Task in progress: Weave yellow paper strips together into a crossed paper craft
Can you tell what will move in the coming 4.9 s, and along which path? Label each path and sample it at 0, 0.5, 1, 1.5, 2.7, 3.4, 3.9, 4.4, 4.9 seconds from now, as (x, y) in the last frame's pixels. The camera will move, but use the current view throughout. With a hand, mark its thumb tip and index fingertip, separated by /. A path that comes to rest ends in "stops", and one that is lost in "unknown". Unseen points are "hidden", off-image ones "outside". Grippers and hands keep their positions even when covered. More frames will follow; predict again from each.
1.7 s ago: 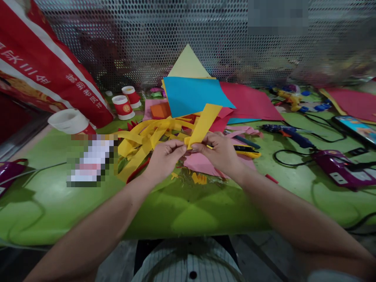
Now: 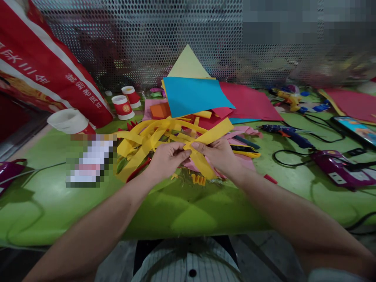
woven yellow paper strips: (195, 149) (193, 145) (189, 143) (189, 141) (188, 143) stops
left hand: (194, 153)/(191, 157) (190, 145)/(188, 149) (190, 146)/(187, 149) (191, 150)/(192, 149) (189, 144)/(186, 150) (191, 146)/(189, 150) (187, 142)/(189, 148) (185, 142)/(185, 150) (189, 145)/(191, 141)
right hand: (190, 144)/(190, 145) (196, 137)/(194, 144) (190, 149)/(189, 149) (189, 145)/(195, 147) (186, 148)/(196, 160) (190, 144)/(192, 144) (197, 148)/(183, 144) (195, 152)/(182, 143) (195, 145)/(189, 140)

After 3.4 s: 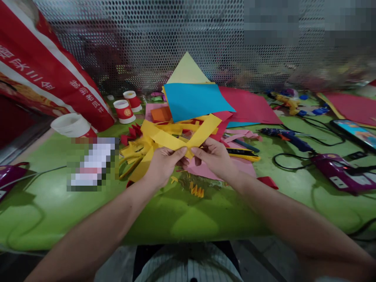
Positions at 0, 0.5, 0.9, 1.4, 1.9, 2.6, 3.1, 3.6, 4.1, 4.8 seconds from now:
woven yellow paper strips: (188, 148) (186, 150) (184, 150) (186, 148) (188, 152) (191, 157) (194, 159) (193, 159) (191, 165) (191, 145)
left hand: (191, 150)/(189, 154) (187, 146)/(190, 152) (185, 146)/(185, 153) (189, 149)/(191, 145) (193, 153)/(190, 156) (187, 158)/(189, 156) (187, 159)/(193, 158) (190, 156)/(190, 152) (193, 161)/(186, 170) (190, 150)/(189, 155)
right hand: (190, 148)/(192, 148) (197, 152)/(184, 148) (195, 156)/(182, 147) (195, 149)/(189, 144) (191, 148)/(195, 153) (190, 147)/(195, 155) (193, 148)/(195, 154) (190, 149)/(193, 156) (191, 154)/(190, 158) (190, 150)/(196, 155)

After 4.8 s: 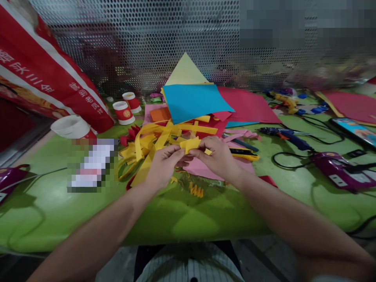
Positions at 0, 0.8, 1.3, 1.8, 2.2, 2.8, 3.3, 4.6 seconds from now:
woven yellow paper strips: (190, 146) (193, 146) (188, 146) (187, 144) (187, 147) (188, 147) (189, 147) (185, 153)
left hand: (188, 151)/(188, 156) (195, 156)/(190, 160) (193, 155)/(190, 156) (184, 148)/(183, 150) (191, 152)/(188, 152) (194, 158)/(194, 155) (193, 151)/(191, 156) (185, 146)/(187, 154)
right hand: (189, 150)/(195, 155) (187, 151)/(194, 143) (189, 150)/(196, 157) (199, 146)/(194, 145) (192, 152)/(191, 151) (188, 150)/(194, 151) (190, 147)/(195, 151) (196, 155)/(185, 151)

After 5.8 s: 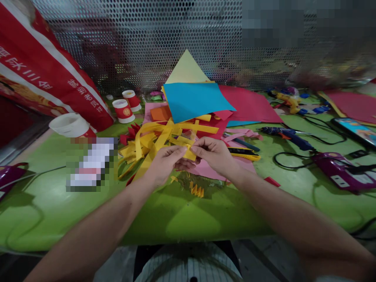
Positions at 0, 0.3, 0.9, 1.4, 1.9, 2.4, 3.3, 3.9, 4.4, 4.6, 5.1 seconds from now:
woven yellow paper strips: (189, 153) (189, 151) (189, 151) (188, 156) (189, 161) (190, 161) (191, 163) (190, 165) (190, 157) (189, 155) (190, 161)
left hand: (190, 150)/(194, 156) (187, 145)/(196, 157) (192, 151)/(193, 158) (190, 154)/(186, 168) (187, 157)/(189, 162) (188, 158)/(190, 161) (198, 169)/(192, 171) (190, 155)/(189, 172) (194, 156)/(191, 169) (195, 158)/(191, 170) (188, 154)/(189, 170)
right hand: (190, 148)/(194, 152) (192, 146)/(195, 151) (191, 147)/(192, 152) (186, 155)/(188, 155) (187, 155)/(190, 159) (190, 156)/(192, 160) (193, 159)/(193, 161) (191, 158)/(196, 167) (191, 155)/(200, 169) (193, 154)/(198, 168) (189, 152)/(196, 167)

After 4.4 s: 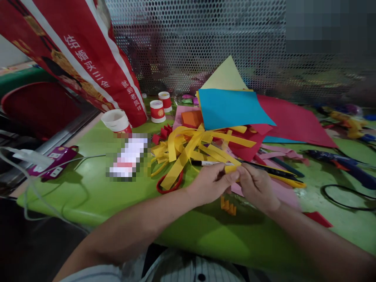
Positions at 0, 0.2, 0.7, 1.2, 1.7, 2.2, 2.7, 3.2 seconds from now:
woven yellow paper strips: (232, 169) (230, 167) (230, 173) (227, 163) (227, 163) (229, 156) (227, 153) (186, 126)
left hand: (240, 171)/(230, 181) (239, 172)/(230, 183) (230, 166)/(226, 182) (238, 174)/(233, 156) (229, 172)/(228, 155) (229, 168)/(218, 148) (226, 164)/(213, 148) (187, 128)/(180, 120)
right hand: (237, 169)/(241, 184) (237, 167)/(237, 182) (232, 165)/(233, 180) (240, 154)/(227, 166) (229, 161)/(227, 158) (239, 151)/(237, 152) (238, 149)/(238, 154) (233, 150)/(231, 150)

